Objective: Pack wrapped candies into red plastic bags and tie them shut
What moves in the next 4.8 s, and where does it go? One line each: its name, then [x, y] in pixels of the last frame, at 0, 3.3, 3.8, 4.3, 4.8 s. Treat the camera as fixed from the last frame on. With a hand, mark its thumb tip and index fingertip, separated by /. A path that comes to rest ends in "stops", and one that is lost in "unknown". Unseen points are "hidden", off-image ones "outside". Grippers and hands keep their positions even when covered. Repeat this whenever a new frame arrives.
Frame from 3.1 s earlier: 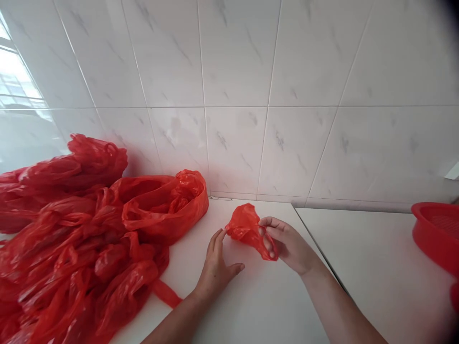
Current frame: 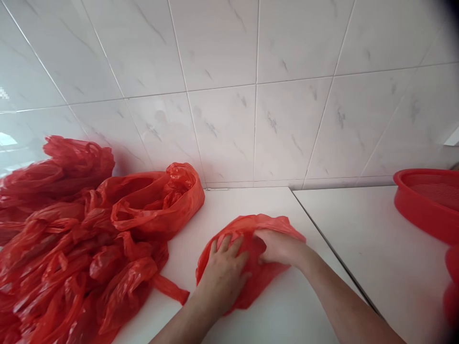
small red plastic bag: [249, 256] [279, 296] stops
red bag stuffed with bags: hidden [260, 189] [260, 189] [260, 189] [251, 199]
handful of wrapped candies: hidden hidden hidden [280, 280] [264, 282]
left hand: [245, 269]/[250, 261] [227, 240]/[224, 237] [225, 242]/[225, 239] [232, 249]/[236, 253] [244, 231]/[262, 219]

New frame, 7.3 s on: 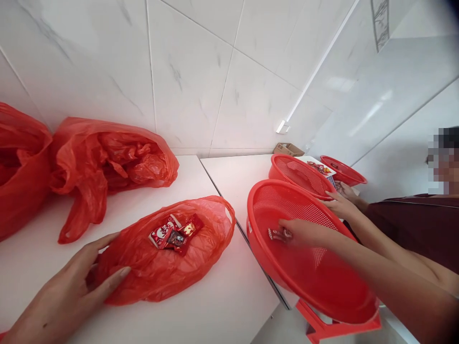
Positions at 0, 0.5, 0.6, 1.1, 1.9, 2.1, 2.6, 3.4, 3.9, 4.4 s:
small red plastic bag: [166, 250] [166, 250] [166, 250] [166, 250] outside [52, 228] [110, 230] [133, 237] hidden [114, 263]
handful of wrapped candies: [175, 233] [175, 233] [175, 233] [175, 233] [77, 224] [100, 224] [121, 224] [147, 224] [126, 251] hidden
red and white wrapped candy: [280, 234] [269, 213] [260, 201] [168, 260] hidden hidden hidden hidden hidden hidden
right hand: [287, 243]/[285, 237] [273, 219]/[269, 215] [262, 209]/[258, 205] [208, 213]/[216, 203] [195, 105]/[199, 119] [208, 124]/[214, 138] [189, 141]/[192, 143] [195, 151]/[170, 172] [141, 173]/[143, 148] [144, 166]/[140, 190]

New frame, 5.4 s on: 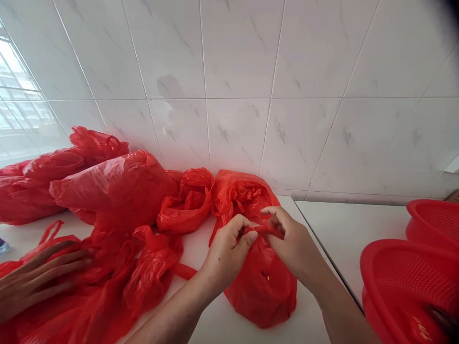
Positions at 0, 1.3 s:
left hand: [254, 232]/[253, 238] [285, 332]/[288, 271]
right hand: [268, 234]/[258, 217] [279, 229]/[279, 236]

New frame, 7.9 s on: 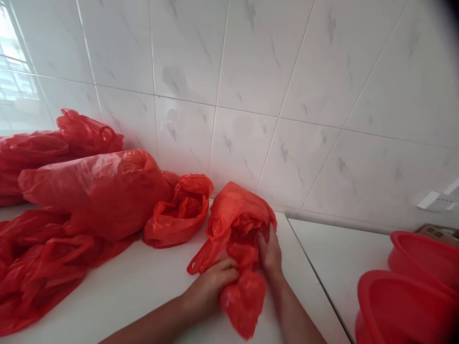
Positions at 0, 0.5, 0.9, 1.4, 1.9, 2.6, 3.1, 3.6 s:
small red plastic bag: [243, 291] [256, 315] [255, 302] [288, 288] [266, 330] [258, 317] [259, 337] outside
left hand: [240, 286]/[251, 282] outside/[261, 310] [239, 318]/[246, 322] [236, 307]/[232, 304] [238, 303]/[246, 279] [209, 256]/[213, 244] outside/[257, 335] unknown
right hand: [261, 231]/[269, 220] [292, 239]/[293, 239] [271, 291]/[261, 272] [327, 286]/[330, 291] [309, 288]/[298, 277] [299, 335]/[283, 298] outside/[265, 307] [288, 295]/[282, 297]

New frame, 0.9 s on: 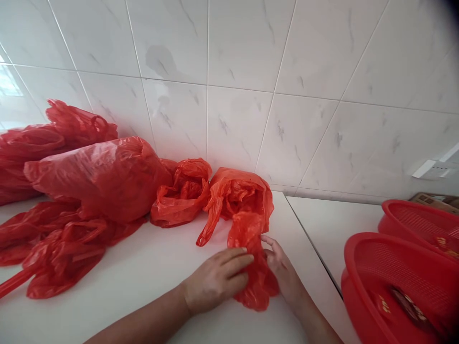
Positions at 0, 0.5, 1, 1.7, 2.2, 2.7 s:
small red plastic bag: [252, 263] [280, 250] [262, 281] [255, 273] [256, 287] [266, 293]
left hand: [239, 275]/[245, 277] [236, 267]/[232, 266] [237, 264]/[244, 246] [210, 228]/[212, 218] [241, 292]/[253, 284] unknown
right hand: [265, 253]/[258, 240] [315, 245]/[317, 249] [299, 248]/[290, 241] [290, 285]/[277, 259] [281, 310]/[262, 267] [282, 256]/[277, 258]

